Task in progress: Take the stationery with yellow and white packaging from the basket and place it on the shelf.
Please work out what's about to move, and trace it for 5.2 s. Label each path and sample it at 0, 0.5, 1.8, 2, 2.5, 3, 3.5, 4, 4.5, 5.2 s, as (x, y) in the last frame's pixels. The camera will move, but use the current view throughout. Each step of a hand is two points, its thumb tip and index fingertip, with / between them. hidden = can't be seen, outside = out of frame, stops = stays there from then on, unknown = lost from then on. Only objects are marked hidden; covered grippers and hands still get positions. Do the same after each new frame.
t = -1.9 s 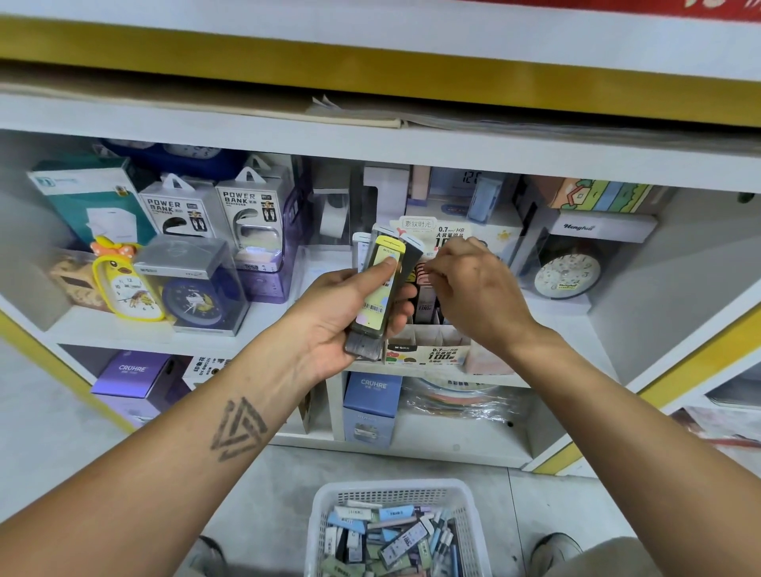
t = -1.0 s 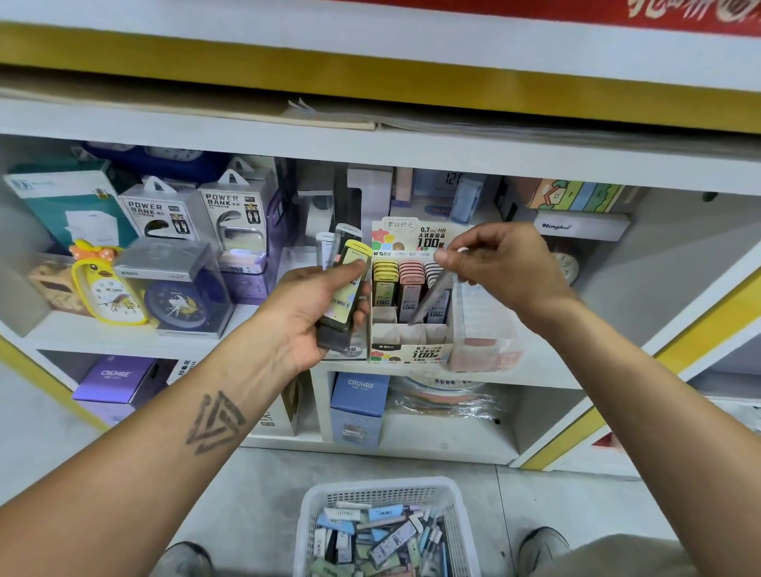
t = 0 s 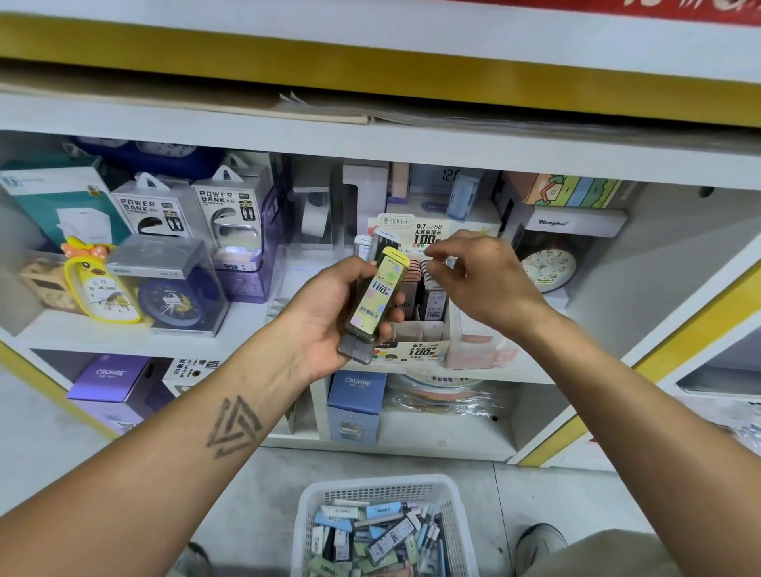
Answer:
yellow pencil lead case: (378, 294) (399, 272) (379, 292) stops
pink pencil lead case: (359, 337) (342, 306) (341, 297) (353, 298) (419, 277) (410, 295) stops
white-capped pencil lead case: (383, 245) (347, 246) (337, 239) (345, 241) (343, 272) (361, 274) (377, 284) (438, 288) (439, 302) (439, 293)
white-capped pencil lead case: (363, 247) (329, 247) (317, 242) (327, 245) (326, 256) (340, 262) (354, 262) (351, 280) (364, 289) (373, 297)
left hand: (382, 273)/(404, 281) (353, 262)/(365, 272) (348, 269)/(340, 265) (360, 268)/(364, 273) (348, 270)/(346, 274) (360, 276)/(369, 280) (361, 283)/(380, 289) (363, 282)/(369, 279) (366, 301)/(378, 288) (377, 307)/(382, 288)
right hand: (426, 259)/(422, 252) (420, 239)/(418, 239) (393, 265)/(377, 254) (383, 280)/(366, 256) (436, 257)/(430, 246) (413, 269)/(413, 268) (408, 275)/(399, 249) (441, 258)/(444, 243) (437, 279)/(432, 269) (439, 263)/(445, 258)

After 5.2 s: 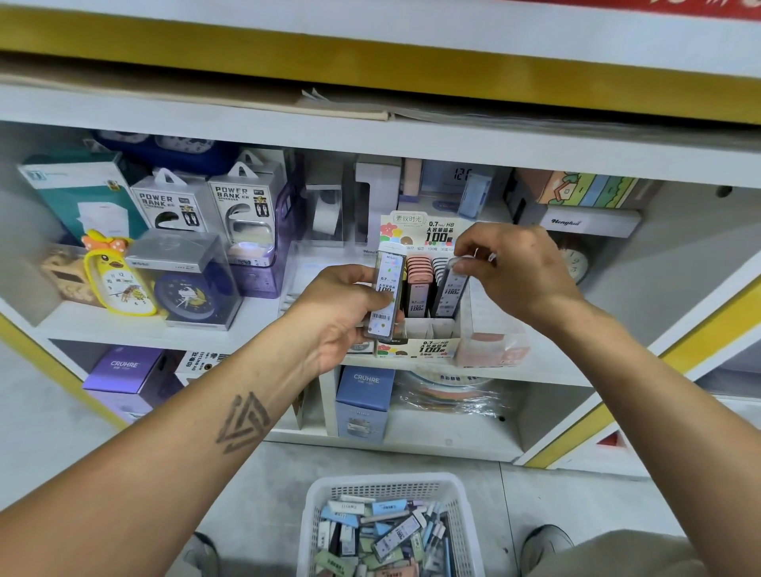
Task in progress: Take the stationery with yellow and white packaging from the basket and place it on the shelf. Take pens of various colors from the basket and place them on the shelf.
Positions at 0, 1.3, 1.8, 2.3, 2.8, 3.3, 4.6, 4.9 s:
white-capped pencil lead case: (385, 294) (455, 295) (452, 296) stops
bunch of pastel stationery: hidden hidden hidden hidden hidden hidden (407, 557) (401, 532)
left hand: (390, 303)/(394, 285) (412, 361)/(430, 327) (408, 363)/(422, 327) (409, 355)/(420, 328) (351, 468)/(348, 470) outside/(349, 575) outside/(391, 559) (388, 568)/(384, 547)
right hand: (451, 261)/(457, 256) (462, 279)/(467, 271) (456, 279)/(463, 269) (464, 273)/(450, 273) (419, 468)/(403, 465) outside/(423, 570) (419, 562)/(420, 547) (440, 544)/(443, 551)

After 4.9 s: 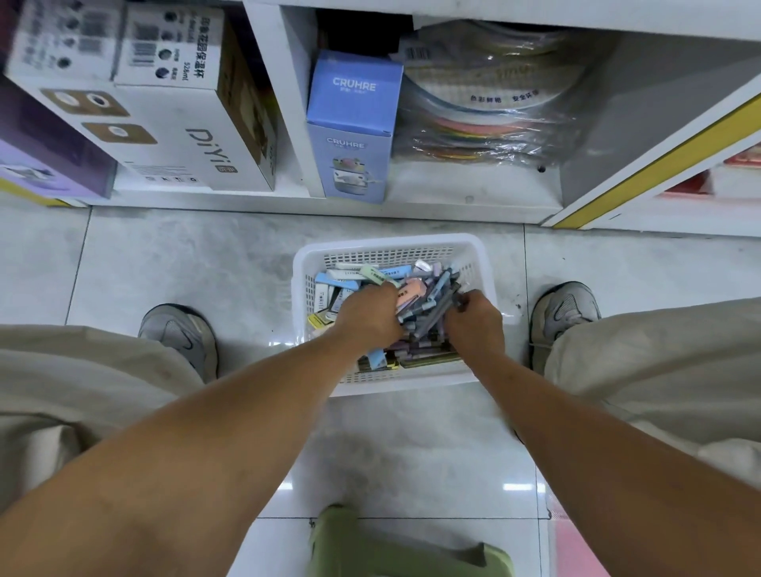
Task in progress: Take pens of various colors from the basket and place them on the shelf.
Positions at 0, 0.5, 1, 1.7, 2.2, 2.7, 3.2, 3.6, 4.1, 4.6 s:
purple and grey pen: hidden hidden (436, 273) (412, 251) (440, 246) (477, 174) hidden hidden hidden hidden
pink pencil lead case: hidden hidden hidden hidden hidden (443, 267) outside outside outside outside
light blue pen: hidden hidden hidden (397, 317) (411, 311) (420, 270) outside outside outside outside
light blue pen: hidden hidden hidden (375, 340) (385, 340) (382, 313) (456, 60) outside outside outside
bunch of pastel stationery: (410, 294) (420, 280) (416, 289) (398, 284) (413, 277) (419, 213) hidden outside hidden outside
left hand: (396, 326)/(390, 308) (425, 312)/(417, 300) (418, 330)/(422, 308) (427, 313)/(408, 282) (433, 318)/(435, 282) (454, 267)/(470, 233) outside outside outside outside
right hand: (454, 303)/(457, 309) (436, 315)/(426, 301) (431, 332)/(415, 319) (431, 311)/(436, 306) (436, 300)/(431, 276) (490, 205)/(476, 202) unknown

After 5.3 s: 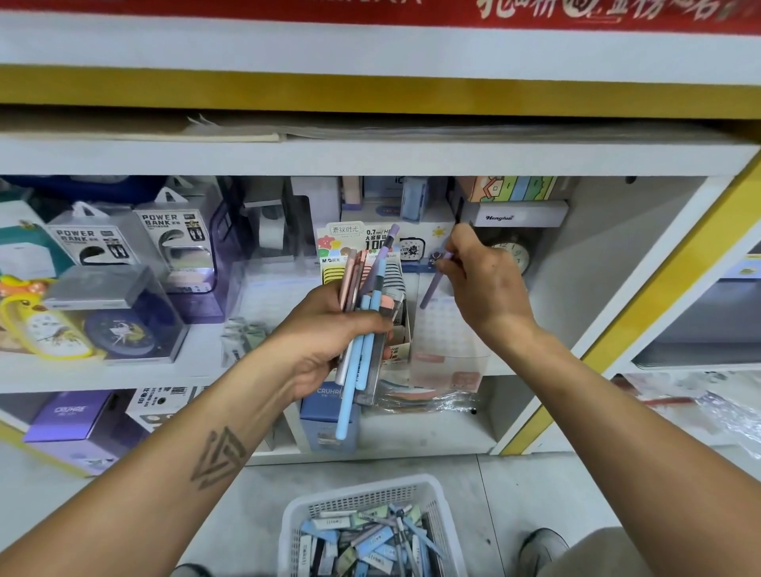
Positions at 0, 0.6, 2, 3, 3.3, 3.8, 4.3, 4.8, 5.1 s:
purple and grey pen: (379, 261) (374, 255) (420, 267) (411, 273) hidden hidden hidden hidden hidden
white-capped pencil lead case: hidden hidden (377, 393) (378, 351) (381, 349) (393, 316) (401, 285) (385, 317) (386, 324)
pink pencil lead case: (376, 351) (369, 351) (387, 369) (376, 330) (378, 330) (375, 335) (332, 333) (329, 342) (339, 342)
light blue pen: (369, 335) (362, 334) (377, 361) (366, 317) (367, 317) (364, 315) (313, 300) (309, 308) (320, 311)
light blue pen: (351, 378) (345, 375) (348, 404) (357, 366) (359, 366) (356, 365) (319, 350) (313, 359) (323, 361)
bunch of pastel stationery: (351, 295) (344, 293) (367, 310) (339, 297) (340, 296) (335, 291) (282, 289) (278, 293) (288, 296)
left hand: (389, 327)/(385, 308) (383, 325)/(379, 306) (401, 355)/(409, 333) (384, 318)/(386, 309) (387, 318)/(390, 309) (380, 315)/(386, 302) (328, 297)/(327, 291) (326, 306)/(324, 300) (336, 307)/(333, 301)
right hand: (449, 255)/(458, 258) (428, 274)/(434, 255) (450, 236)/(450, 231) (424, 261)/(418, 260) (401, 251)/(401, 264) (395, 281)/(395, 279) (421, 253)/(423, 247) (394, 290)/(388, 286) (401, 288)/(400, 298)

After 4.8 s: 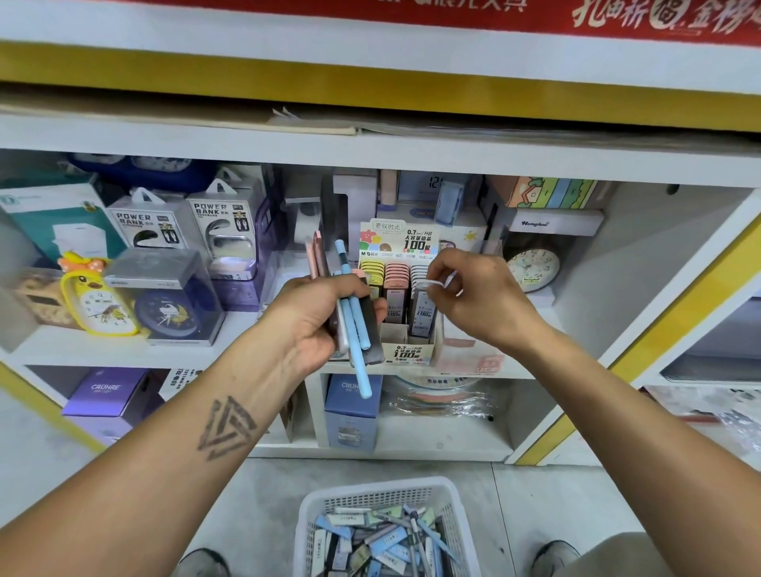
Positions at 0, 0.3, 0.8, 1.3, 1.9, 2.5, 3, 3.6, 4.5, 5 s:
pale green eraser: hidden (383, 288) (417, 288) (415, 278) (333, 291) (291, 291) (289, 319) hidden hidden hidden
pink pencil lead case: (371, 332) (381, 332) (404, 332) (381, 329) (303, 339) (218, 350) (220, 353) (278, 327) (398, 294) (394, 299)
light blue pen: (354, 297) (364, 302) (389, 306) (363, 298) (252, 302) (201, 314) (202, 319) (267, 309) (332, 306) (334, 308)
light blue pen: (356, 347) (365, 349) (390, 349) (366, 346) (255, 350) (204, 367) (204, 373) (263, 363) (344, 347) (337, 356)
bunch of pastel stationery: (326, 282) (335, 285) (360, 282) (335, 281) (216, 273) (165, 291) (166, 295) (232, 285) (304, 280) (302, 276)
left hand: (370, 296)/(368, 292) (380, 298)/(376, 293) (408, 296)/(404, 295) (379, 298)/(379, 294) (263, 292)/(261, 283) (214, 312)/(214, 301) (215, 316)/(214, 301) (277, 305)/(282, 298) (338, 297)/(331, 284) (344, 297)/(342, 289)
right hand: (434, 286)/(429, 282) (440, 285)/(438, 295) (432, 273)/(423, 275) (439, 277)/(444, 268) (325, 299)/(331, 282) (305, 278)/(306, 270) (303, 302)/(296, 303) (277, 286)/(275, 289) (406, 273)/(411, 266) (392, 275)/(395, 276)

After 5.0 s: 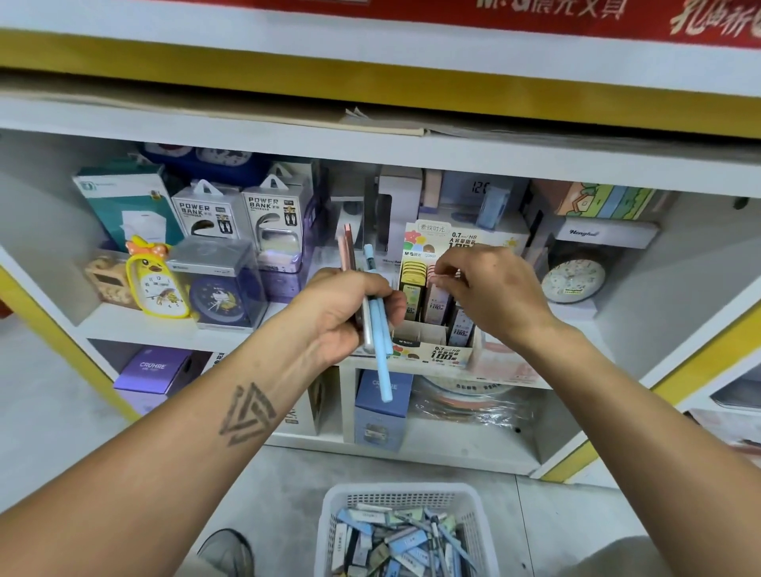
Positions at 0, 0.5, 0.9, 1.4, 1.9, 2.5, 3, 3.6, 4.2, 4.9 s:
light blue pen: (379, 305) (428, 314) (533, 277) (512, 284) (507, 284) (499, 285) (502, 283) (507, 280) (507, 280) hidden
light blue pen: (380, 351) (411, 368) (447, 369) (468, 357) (464, 349) (460, 350) (463, 343) (533, 277) (508, 285) (496, 284)
bunch of pastel stationery: (352, 271) (404, 283) (429, 285) (449, 281) (441, 281) (439, 281) (443, 286) (431, 292) (440, 292) (434, 286)
left hand: (392, 294)/(388, 287) (444, 313)/(455, 309) (466, 306)/(467, 300) (479, 302)/(483, 287) (474, 299)/(478, 285) (471, 300)/(478, 285) (480, 302)/(488, 286) (464, 299)/(465, 295) (467, 290)/(475, 283) (465, 285)/(463, 273)
right hand: (437, 276)/(440, 278) (433, 265)/(433, 264) (551, 227)/(560, 218) (540, 259)/(539, 258) (533, 260)/(532, 262) (523, 259)/(519, 264) (476, 265)/(476, 281) (563, 229)/(566, 228) (516, 271)/(515, 268) (504, 263)/(499, 260)

